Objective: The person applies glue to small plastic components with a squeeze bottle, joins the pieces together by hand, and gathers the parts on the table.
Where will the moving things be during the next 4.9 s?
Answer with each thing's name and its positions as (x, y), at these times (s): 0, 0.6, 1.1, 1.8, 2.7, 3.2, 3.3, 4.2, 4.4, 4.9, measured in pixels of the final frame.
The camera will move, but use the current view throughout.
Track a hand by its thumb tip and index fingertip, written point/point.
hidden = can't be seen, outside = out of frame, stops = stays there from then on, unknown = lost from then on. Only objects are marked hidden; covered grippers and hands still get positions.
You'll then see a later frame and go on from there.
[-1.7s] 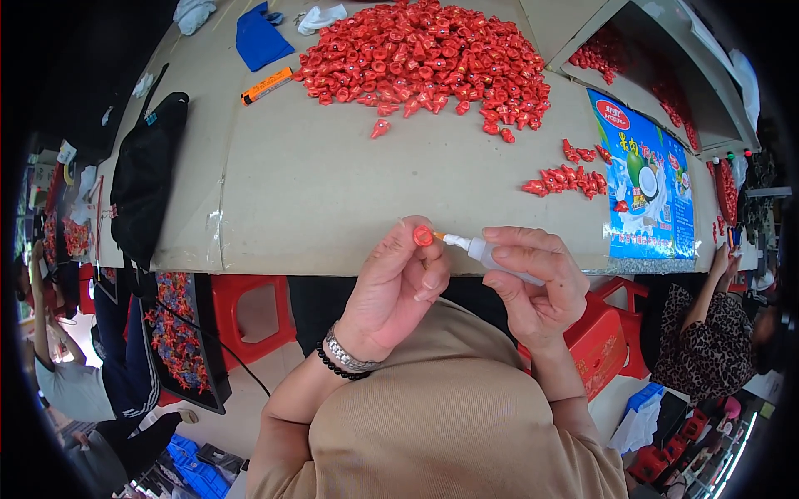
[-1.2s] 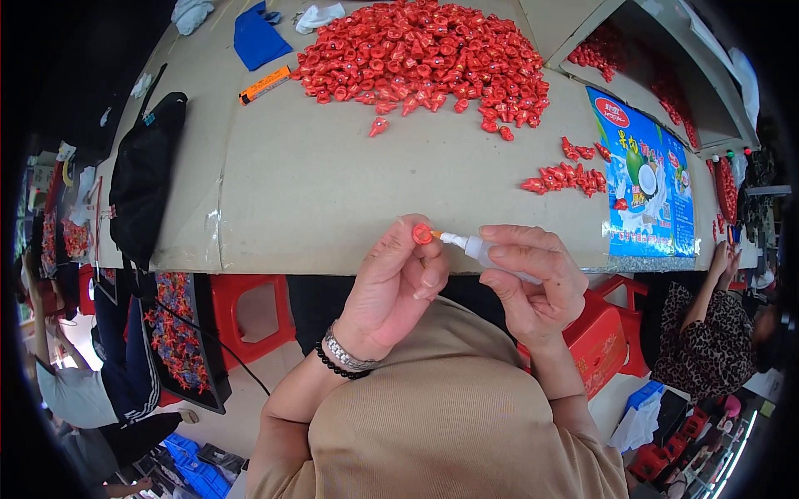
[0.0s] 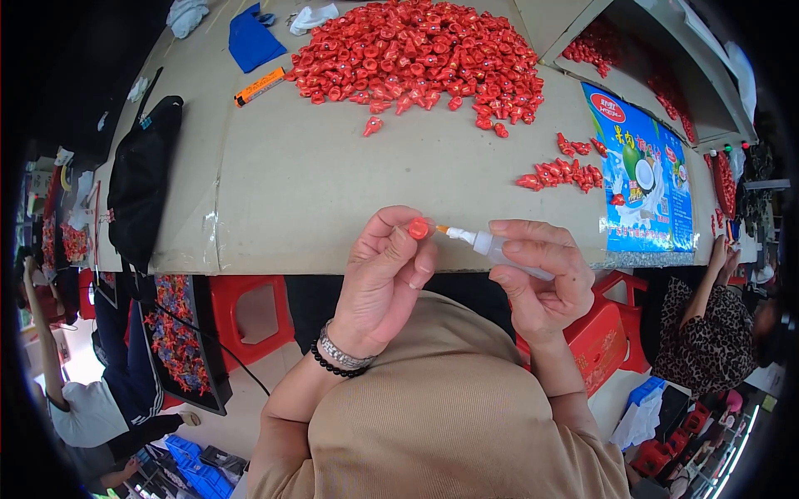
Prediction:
left hand: (400, 228)/(417, 217) (407, 229)/(410, 215) (403, 226)/(404, 212) (397, 224)/(407, 210) (393, 224)/(423, 229) (388, 219)/(421, 228) (391, 221)/(421, 230) (391, 222)/(420, 230) (392, 221)/(420, 228) (384, 218)/(420, 226)

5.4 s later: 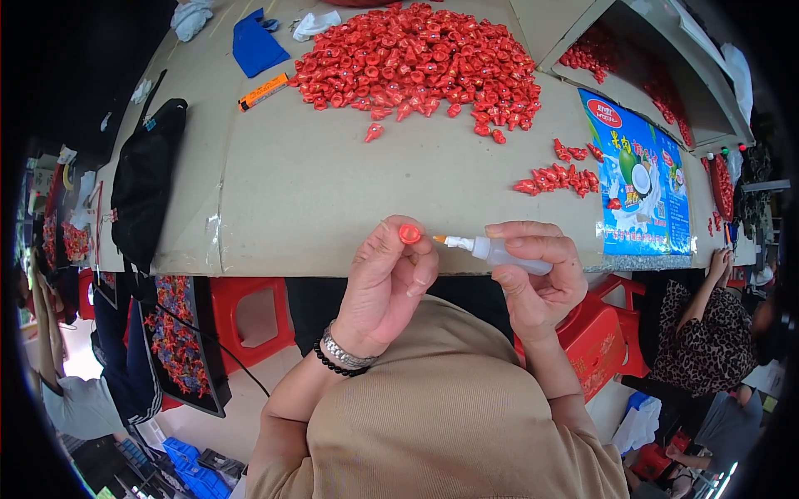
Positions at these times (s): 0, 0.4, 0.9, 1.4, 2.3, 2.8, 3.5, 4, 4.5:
small white squeeze glue bottle: (501, 253) (503, 252) (522, 239) (552, 166) (523, 177) (498, 241) (491, 246) (484, 230) (481, 229)
red plastic cone piece: (409, 235) (412, 236) (414, 236) (407, 234) (412, 223) (419, 228) (427, 238) stops
small red plastic cap piece: hidden hidden hidden hidden (474, 176) (442, 228) (441, 238) stops
left hand: (386, 220)/(419, 233) (386, 224)/(415, 236) (390, 225)/(416, 238) (383, 221)/(411, 237) (386, 219)/(414, 224) (415, 234)/(416, 212) (424, 244)/(417, 231) stops
right hand: (493, 267)/(514, 244) (493, 266)/(515, 243) (514, 251)/(537, 224) (533, 169)/(546, 146) (485, 180)/(486, 169) (447, 243)/(456, 226) (442, 250)/(453, 237) (442, 244)/(451, 237) (439, 241)/(448, 234)

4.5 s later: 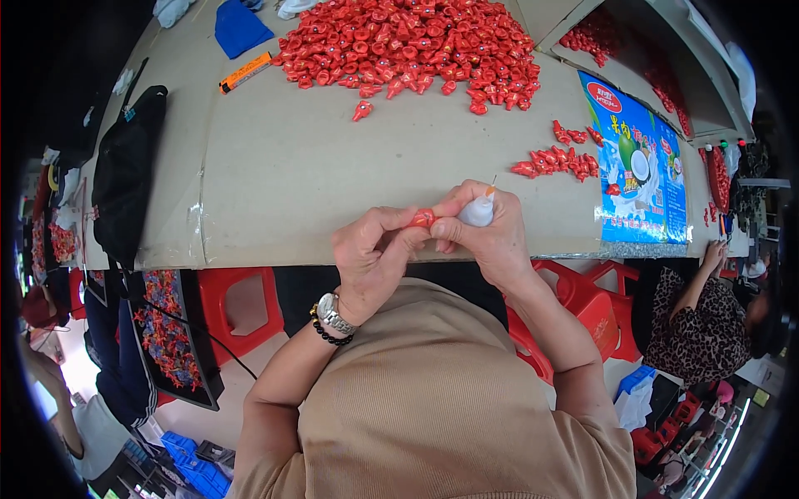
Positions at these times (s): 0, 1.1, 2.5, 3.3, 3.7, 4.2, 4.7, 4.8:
small white squeeze glue bottle: (477, 211) (479, 220) (643, 166) (574, 189) (566, 188) (563, 153) (490, 82) (491, 84)
small bunch of joined red plastic parts: (559, 163) (559, 163) (588, 146) (626, 159) stops
left hand: (422, 229)/(414, 216) (430, 223)/(424, 219) (576, 145)/(566, 133) (364, 40)/(344, 14) (262, 60)/(257, 63) (345, 45)/(334, 15) (412, 68)/(392, 24) (412, 69)/(392, 24)
right hand: (432, 224)/(442, 216) (439, 221)/(440, 207) (623, 144)/(626, 131) (546, 173)/(551, 169) (537, 174)/(540, 171) (534, 137)/(539, 116) (463, 81)/(467, 51) (462, 85)/(467, 52)

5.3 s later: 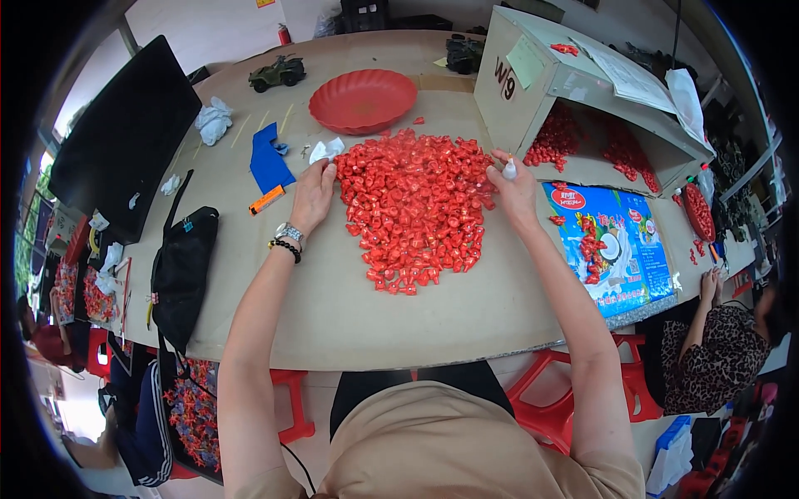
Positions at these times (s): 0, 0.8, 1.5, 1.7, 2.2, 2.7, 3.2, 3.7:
small white squeeze glue bottle: (509, 171) (487, 189) (503, 209) (481, 204) (520, 203) (508, 211) (505, 211) (512, 210)
left hand: (330, 165)/(327, 161) (368, 175)/(362, 154) (373, 205)/(366, 178) (346, 204)/(341, 181) (366, 194)/(353, 185) (356, 189)/(354, 194) (331, 188)/(332, 187) (330, 181)/(331, 181)
right hand: (489, 170)/(493, 155) (465, 187)/(467, 174) (482, 213)/(486, 208) (461, 215)/(466, 201) (503, 211)/(513, 184) (487, 214)/(497, 193) (490, 217)/(496, 195) (498, 216)/(509, 186)

